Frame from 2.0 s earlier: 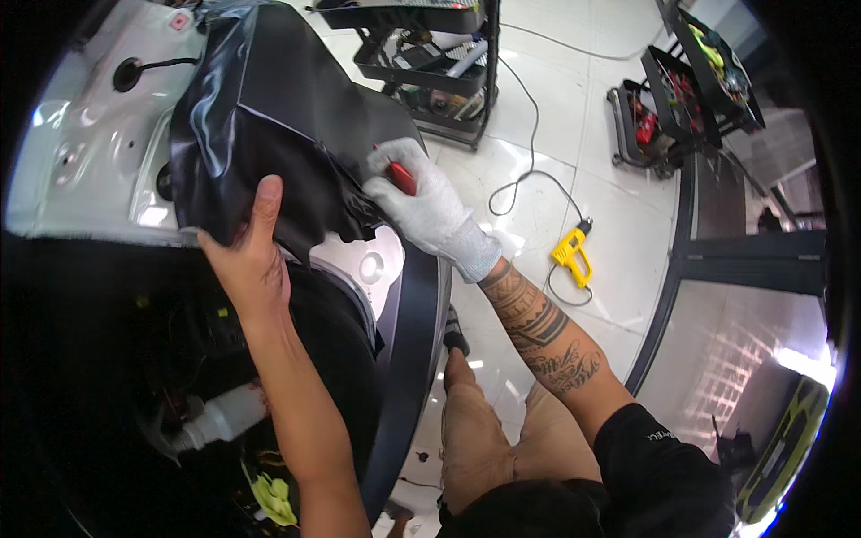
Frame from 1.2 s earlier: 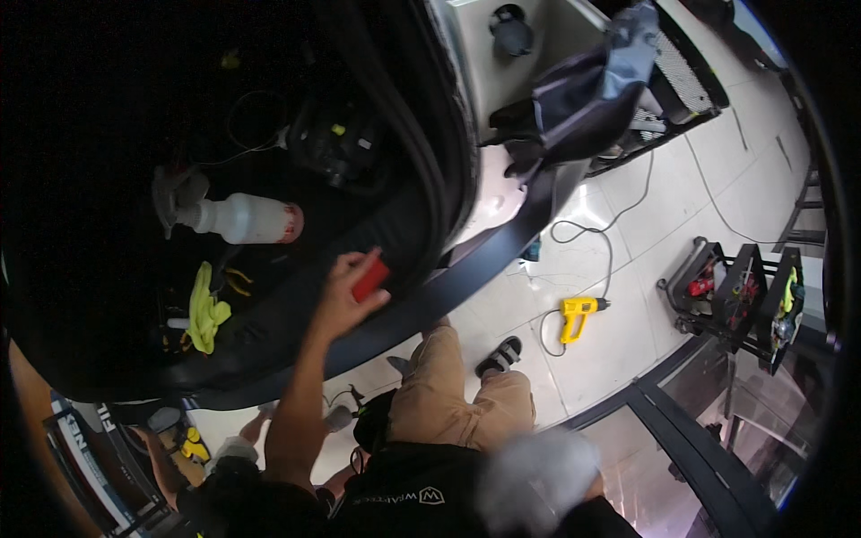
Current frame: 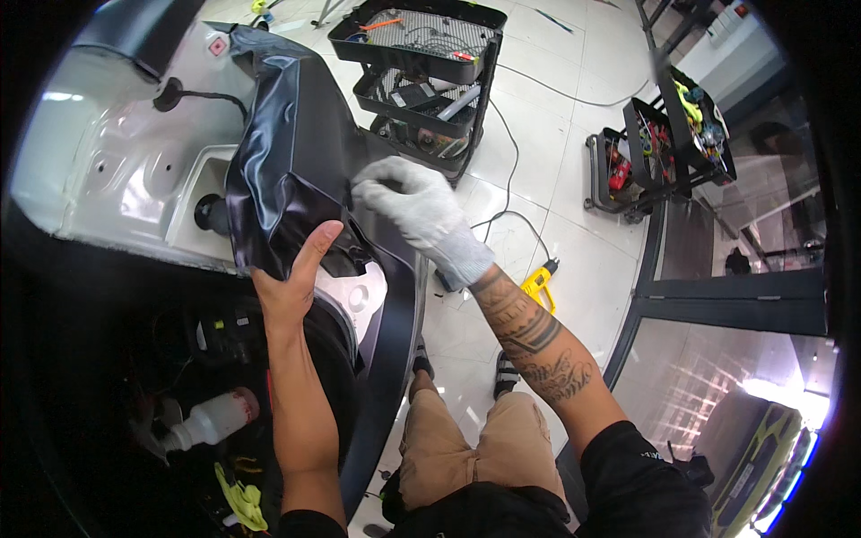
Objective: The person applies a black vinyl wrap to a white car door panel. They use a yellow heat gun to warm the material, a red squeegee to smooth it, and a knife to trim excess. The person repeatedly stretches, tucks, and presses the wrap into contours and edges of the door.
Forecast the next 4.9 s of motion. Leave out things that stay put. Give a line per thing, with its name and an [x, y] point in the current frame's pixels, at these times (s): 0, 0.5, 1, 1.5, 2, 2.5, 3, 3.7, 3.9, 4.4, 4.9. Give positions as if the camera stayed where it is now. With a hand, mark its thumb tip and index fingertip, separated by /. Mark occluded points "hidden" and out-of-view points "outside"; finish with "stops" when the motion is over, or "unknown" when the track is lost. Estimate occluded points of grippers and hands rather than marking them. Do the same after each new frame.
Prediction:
yellow heat gun: [538, 281] [538, 281] [538, 281] [538, 281] [538, 281] [538, 281] [538, 281] [569, 302] [584, 317] [573, 358] [584, 337]
black vinyl wrap sheet: [289, 175] [285, 174] [264, 183] [265, 180] [283, 183] [286, 170] [366, 239] [239, 197] [273, 168] [307, 158] [313, 159]
left hand: [329, 224]/[289, 191] [323, 229]/[268, 190] [305, 242]/[270, 208] [297, 226]/[260, 192] [308, 224]/[253, 219] [264, 231]/[245, 220] [348, 319]/[330, 312] [266, 247]/[241, 213] [275, 231]/[253, 205] [263, 228]/[271, 209] [267, 233]/[272, 224]
right hand: [364, 187]/[359, 188] [349, 201]/[353, 191] [344, 218]/[352, 212] [342, 211]/[352, 198] [337, 222]/[354, 209] [396, 279]/[406, 257] [556, 328]/[560, 323] [569, 346]/[569, 335] [574, 380]/[577, 358] [565, 410]/[578, 378] [565, 407]/[575, 370]

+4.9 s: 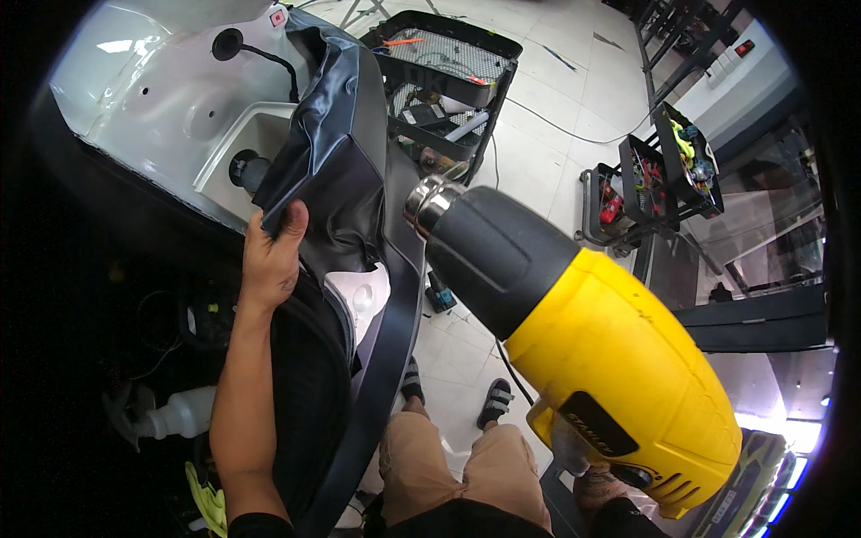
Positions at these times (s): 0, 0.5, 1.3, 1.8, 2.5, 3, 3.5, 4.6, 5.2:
yellow heat gun: [592, 336] [583, 367] [618, 100] [446, 58] [415, 56] stops
black vinyl wrap sheet: [334, 155] [350, 171] [293, 200] [326, 200] [391, 165] [385, 160] [383, 152] [376, 141] [371, 148]
left hand: [297, 204]/[298, 201] [311, 213]/[310, 203] [266, 294]/[253, 277] [291, 269]/[288, 285] [329, 177]/[325, 176] [372, 195]/[337, 173] [365, 183]/[341, 168] [328, 162]/[330, 159] [345, 167]/[332, 156]
right hand: [568, 412]/[576, 377] [557, 409]/[565, 368] [672, 211]/[631, 184] [460, 69]/[466, 66] [408, 208]/[412, 194] [401, 211]/[411, 199] [393, 195]/[411, 201] [378, 142]/[398, 145] [361, 134]/[386, 134]

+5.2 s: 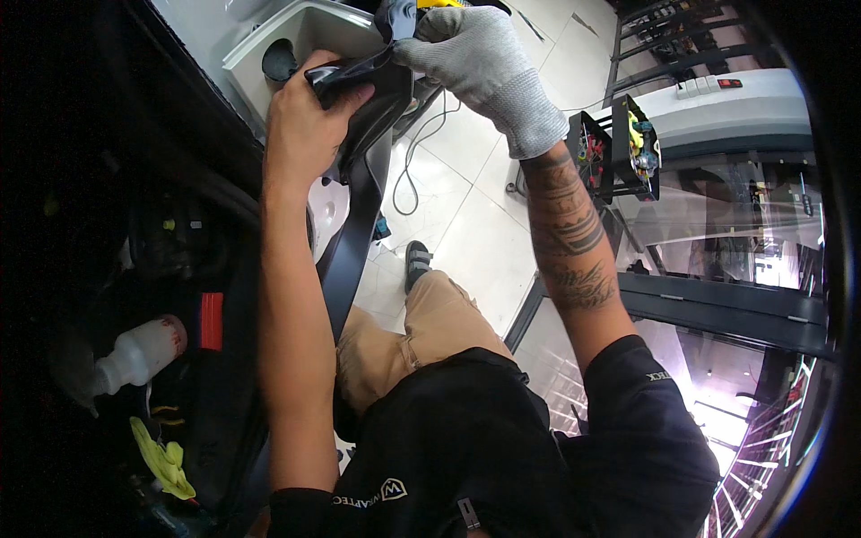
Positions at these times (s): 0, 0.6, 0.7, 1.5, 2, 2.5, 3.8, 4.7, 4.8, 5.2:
black vinyl wrap sheet: [377, 70] [383, 74] [381, 74] [374, 72] [378, 72] [378, 69] [373, 89] [386, 59] stops
left hand: [367, 81]/[352, 68] [367, 77]/[348, 69] [367, 82]/[352, 71] [377, 106]/[364, 88] [379, 97]/[364, 85] [372, 92]/[356, 81] [233, 335]/[225, 331] [373, 125]/[299, 78] [370, 117]/[303, 67] [394, 117]/[339, 53]
right hand: [399, 55]/[416, 61] [394, 113]/[409, 115] [390, 114]/[404, 114] [400, 118]/[409, 111] [399, 115]/[414, 122] [404, 87]/[417, 99] [660, 438]/[650, 442] [754, 392]/[751, 370] [807, 358]/[806, 332] [555, 90]/[532, 82]

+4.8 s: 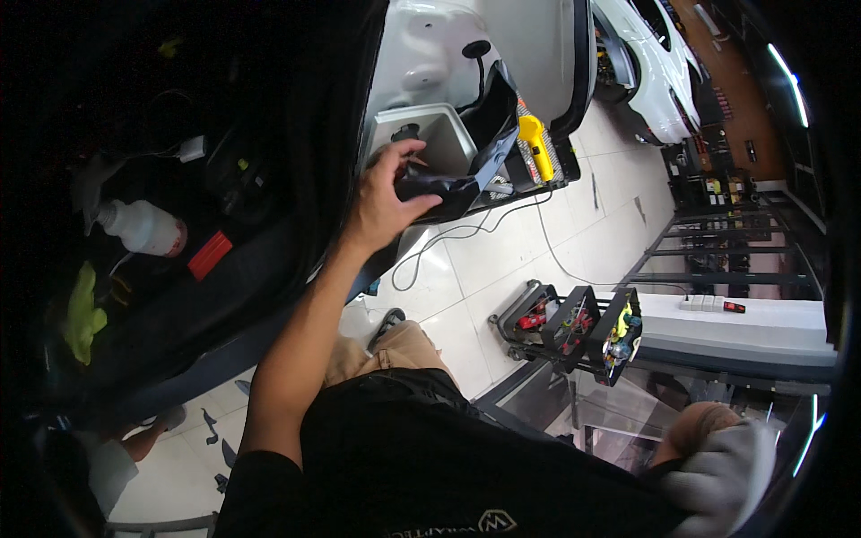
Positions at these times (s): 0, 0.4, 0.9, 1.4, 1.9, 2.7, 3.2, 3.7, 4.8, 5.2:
slim metal utility knife: hidden [562, 229] [519, 255] [552, 457] [552, 231] [425, 291] [450, 297] [434, 288] [519, 238] [516, 254]
left hand: [430, 206]/[415, 143] [444, 217]/[442, 151] [456, 203]/[442, 140] [437, 213]/[424, 145] [428, 209]/[402, 165] [444, 288]/[452, 286] [483, 298]/[487, 294] [442, 285]/[451, 289] [432, 205]/[420, 185] [449, 206]/[440, 187]
right hand: [669, 517]/[671, 494] [560, 261]/[548, 247] [571, 271]/[541, 250] [587, 408]/[576, 388] [604, 235]/[578, 219] [482, 316]/[455, 297] [490, 311]/[473, 302] [464, 324]/[450, 308] [547, 245]/[552, 238] [547, 257]/[547, 246]

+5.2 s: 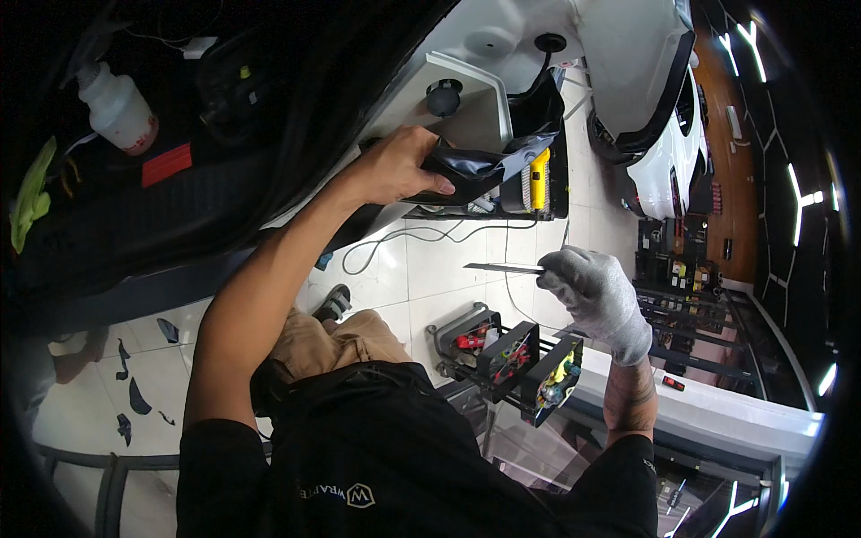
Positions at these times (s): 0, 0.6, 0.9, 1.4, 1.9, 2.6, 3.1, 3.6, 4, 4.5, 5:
slim metal utility knife: [511, 268] [533, 211] [499, 183] hidden hidden [429, 292] [453, 270] [510, 217] [497, 190] stops
left hand: [452, 193]/[448, 170] [457, 175]/[454, 154] [452, 166]/[449, 148] [456, 172]/[450, 156] [460, 181]/[450, 165] [459, 183]/[455, 167] [457, 180]/[453, 164] [460, 181]/[453, 160] [460, 183]/[453, 161] [458, 181]/[451, 167] [457, 180]/[454, 170]
right hand: [545, 280]/[547, 270] [573, 228]/[569, 208] [554, 180]/[536, 167] [550, 202]/[555, 199] [487, 308]/[491, 300] [462, 286]/[463, 279] [493, 265]/[493, 259] [581, 217]/[560, 199] [557, 181]/[546, 175] stops

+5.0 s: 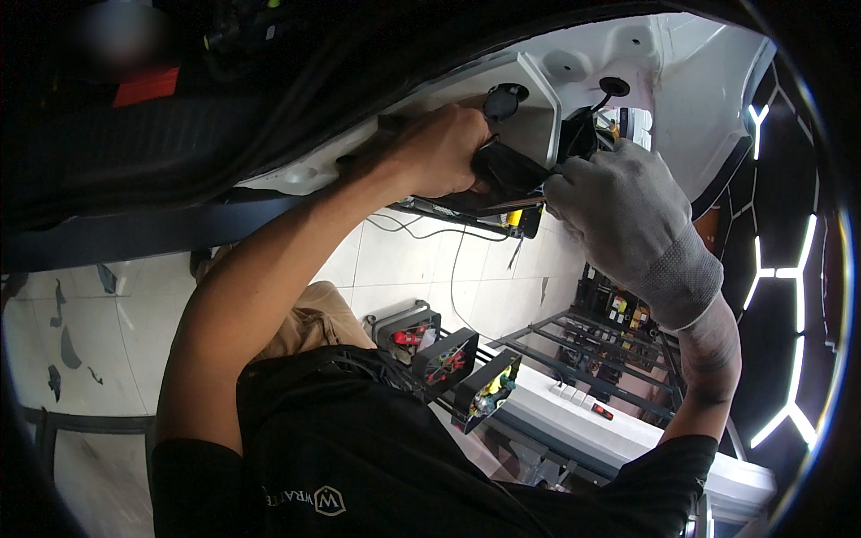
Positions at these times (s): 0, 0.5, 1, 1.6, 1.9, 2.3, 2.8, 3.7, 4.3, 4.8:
slim metal utility knife: [515, 204] [521, 202] [528, 175] [567, 188] [575, 193] [567, 184] [570, 184] [580, 175] [578, 150] [595, 131]
black vinyl wrap sheet: [509, 172] [508, 168] [491, 158] [505, 173] [508, 176] [511, 179] [527, 180] [526, 187] [524, 179] [526, 171]
left hand: [471, 180]/[471, 169] [475, 182]/[471, 167] [485, 194]/[484, 166] [469, 180]/[469, 157] [475, 190]/[476, 160] [484, 186]/[502, 137] [514, 178]/[509, 165] [511, 167]/[509, 157] [510, 163]/[504, 155] [497, 160]/[494, 156]
right hand: [573, 208]/[571, 199] [582, 196]/[579, 191] [613, 205]/[611, 200] [627, 193]/[624, 188] [629, 199]/[630, 189] [634, 185]/[633, 174] [624, 194]/[619, 176] [620, 155]/[614, 145] [627, 135]/[632, 130] [658, 160]/[671, 158]

